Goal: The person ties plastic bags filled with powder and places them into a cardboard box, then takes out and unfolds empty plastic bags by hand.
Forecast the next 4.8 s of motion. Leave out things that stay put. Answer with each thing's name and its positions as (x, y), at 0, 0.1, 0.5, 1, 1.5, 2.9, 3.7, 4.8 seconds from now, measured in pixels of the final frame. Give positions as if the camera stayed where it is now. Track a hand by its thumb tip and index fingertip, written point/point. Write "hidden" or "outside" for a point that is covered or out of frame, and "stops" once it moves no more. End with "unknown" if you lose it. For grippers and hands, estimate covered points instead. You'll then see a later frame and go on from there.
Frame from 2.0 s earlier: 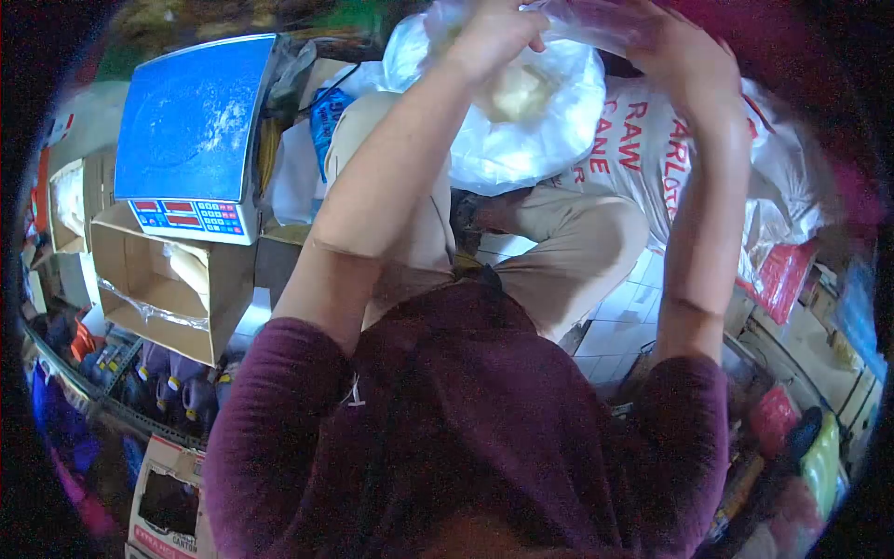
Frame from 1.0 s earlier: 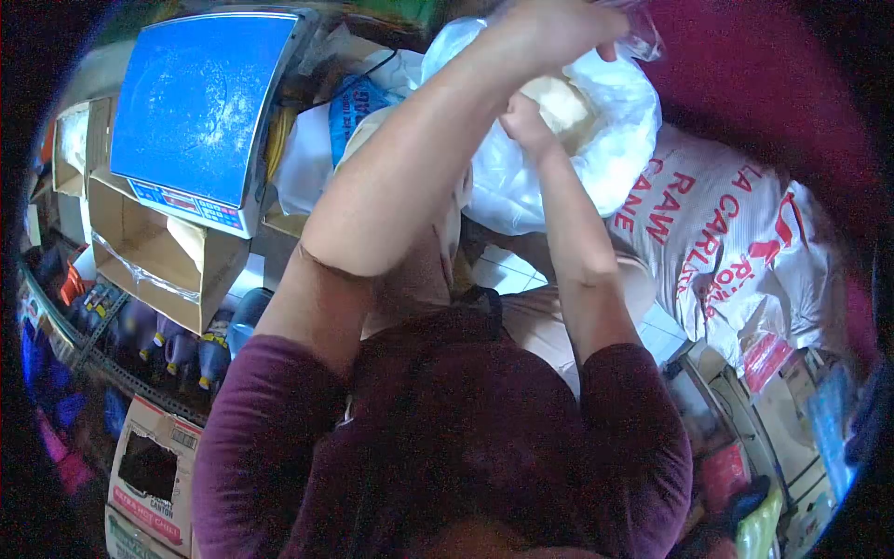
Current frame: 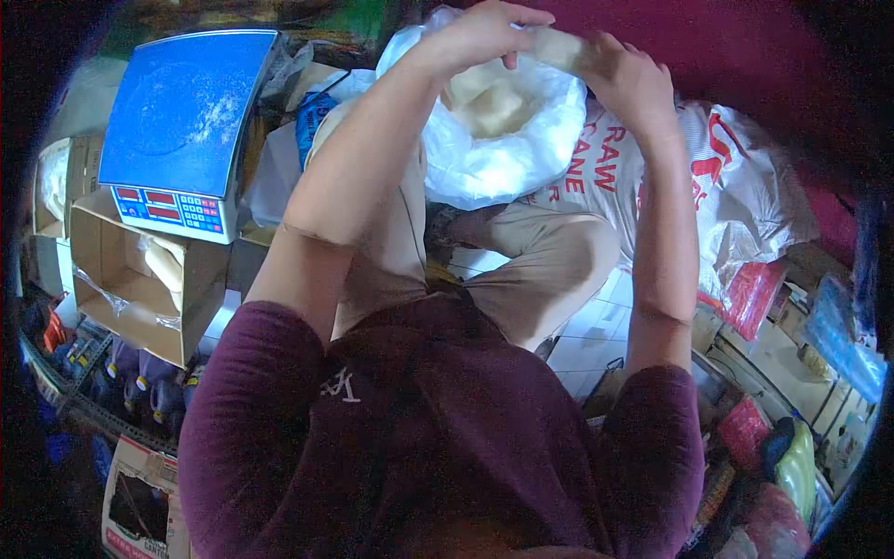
clear plastic bag of powder: (522, 42) (525, 45) (529, 43) (525, 27) (520, 11) (529, 37) (527, 61) hidden
clear scoop with black-tipped handle: (567, 50) (564, 51) (568, 42) (507, 106) (465, 107) (598, 56) (510, 107) (510, 107)
left hand: (541, 39)/(549, 20) (541, 47)/(551, 24) (531, 38)/(547, 15) outside outside (512, 28)/outside (520, 46)/(542, 20) unknown
right hand: (590, 67)/(599, 36) (589, 62)/(594, 27) (608, 44)/(610, 30) (504, 111)/(498, 91) (475, 110)/(470, 85) (615, 85)/(638, 56) (551, 70)/(547, 59) unknown

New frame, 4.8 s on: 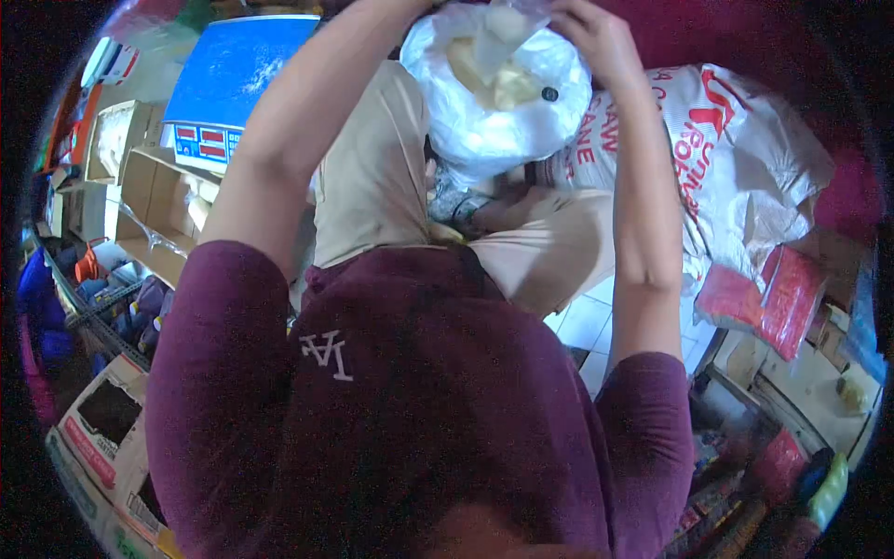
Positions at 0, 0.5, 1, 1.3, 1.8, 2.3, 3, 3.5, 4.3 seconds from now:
clear plastic bag of powder: hidden hidden hidden (212, 65) (240, 69) (240, 69) (240, 69) (215, 72) (214, 27)

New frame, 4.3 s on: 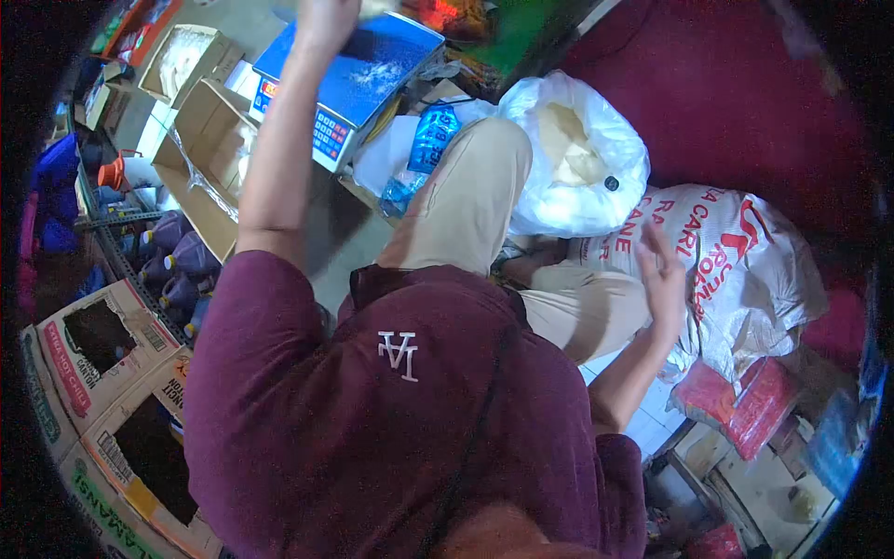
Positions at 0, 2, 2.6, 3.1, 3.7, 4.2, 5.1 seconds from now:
clear plastic bag of powder: (366, 7) (574, 177) (560, 148) (530, 154) (526, 164) (546, 149) (519, 136)
left hand: outside (644, 77)/(637, 79) (614, 65)/(608, 71) (539, 153)/(567, 117) (566, 125)/(566, 114) (580, 139)/(575, 135) (527, 110)/(533, 109)
right hand: (644, 248)/(651, 225) (653, 180)/(665, 180) (580, 187)/(620, 127) (545, 113)/(551, 103) (592, 98)/(581, 99) (610, 107)/(598, 100) (475, 154)/(519, 119)

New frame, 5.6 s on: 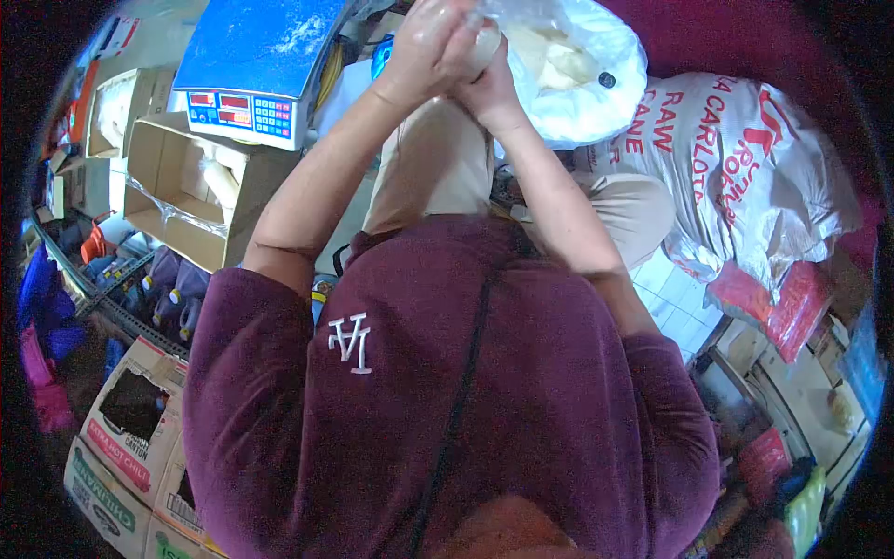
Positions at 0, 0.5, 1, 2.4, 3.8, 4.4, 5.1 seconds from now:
clear plastic bag of powder: (475, 49) (456, 105) (371, 121) hidden (250, 35) (241, 34) (529, 84)
left hand: (477, 15)/(478, 8) outside (452, 47)/outside (159, 16)/(164, 11) (293, 38)/(284, 14) (267, 21)/(265, 9) (597, 17)/outside
right hand: (431, 76)/(475, 23) outside outside (518, 109)/(512, 90) (514, 136)/(515, 121) (506, 140)/(504, 125) (574, 49)/outside

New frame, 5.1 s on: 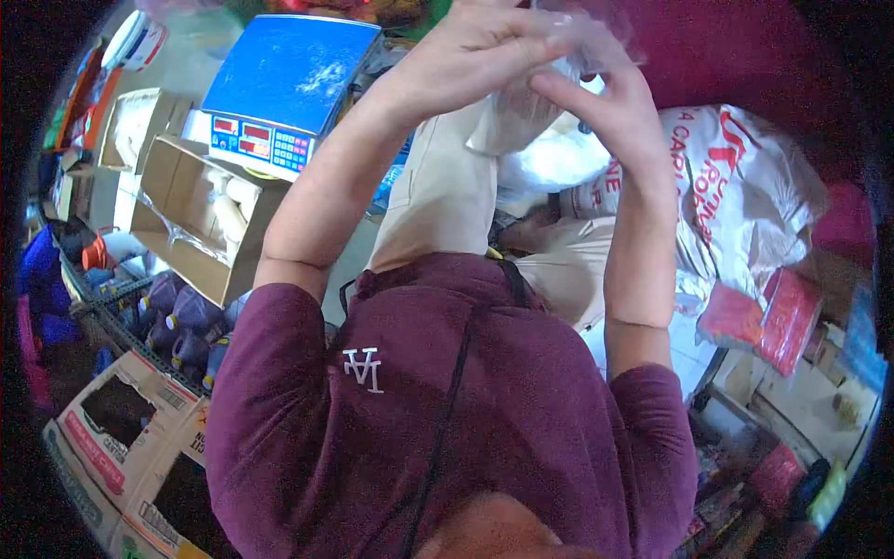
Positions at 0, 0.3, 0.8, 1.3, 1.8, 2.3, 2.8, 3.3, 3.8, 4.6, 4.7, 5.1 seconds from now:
clear plastic bag of powder: (520, 101) (496, 94) (460, 100) (481, 101) (492, 93) (492, 90) (481, 96) (494, 94) (490, 102) (501, 95) stops
left hand: (558, 46)/(590, 30) outside (476, 86)/(492, 75) (511, 77)/(519, 77) (517, 79)/(522, 76) (503, 80)/(510, 76) (506, 71)/(511, 71) (512, 75)/(509, 60) (509, 80)/(520, 82) (519, 75)/(519, 73) (518, 76)/(525, 79) (502, 71)/(509, 67)
right hand: (550, 78)/(552, 32) (528, 49)/(519, 49) (474, 44)/(475, 45) (544, 38)/(533, 30) (550, 8)/(533, 3) (574, 47)/(566, 42) (567, 26)/(560, 25) (568, 28)/(558, 23) (590, 61)/(582, 51) (596, 28)/(586, 23) (612, 41)/(601, 34) (570, 20)/(560, 16)

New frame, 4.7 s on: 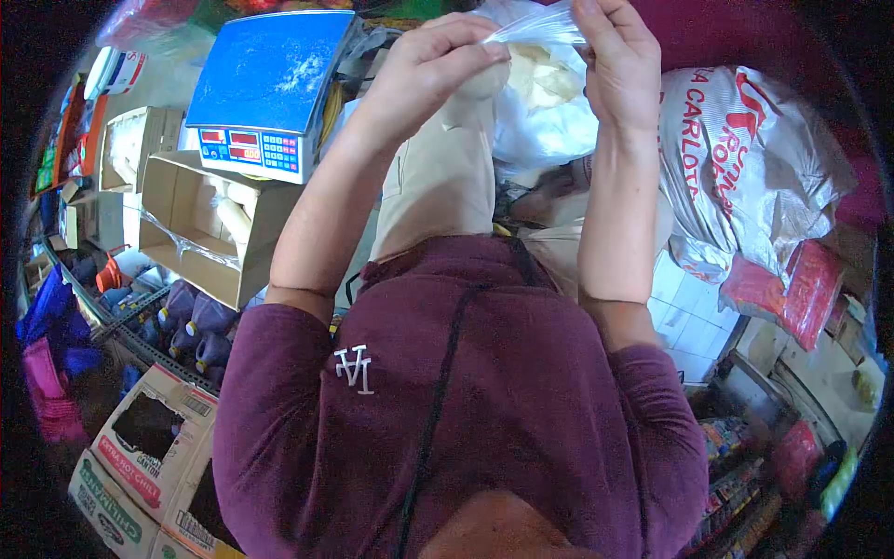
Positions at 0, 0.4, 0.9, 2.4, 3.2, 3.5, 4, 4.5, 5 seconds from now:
clear plastic bag of powder: (475, 84) (474, 82) (485, 84) (473, 110) (797, 206) (472, 172) (435, 101) (447, 109) (446, 119)
left hand: (493, 52)/(505, 53) (477, 47)/(486, 40) outside (483, 96)/(487, 85) (796, 160)/(797, 66) (480, 128)/(488, 113) (435, 69)/(439, 66) (446, 64)/(455, 50) (427, 69)/(432, 49)
right hand: outside outside (575, 99)/(496, 102) (570, 110)/(565, 103) (515, 108)/(511, 98) (521, 104)/(501, 92) (476, 89)/(470, 78) (463, 76)/(466, 68) (445, 89)/(447, 71)

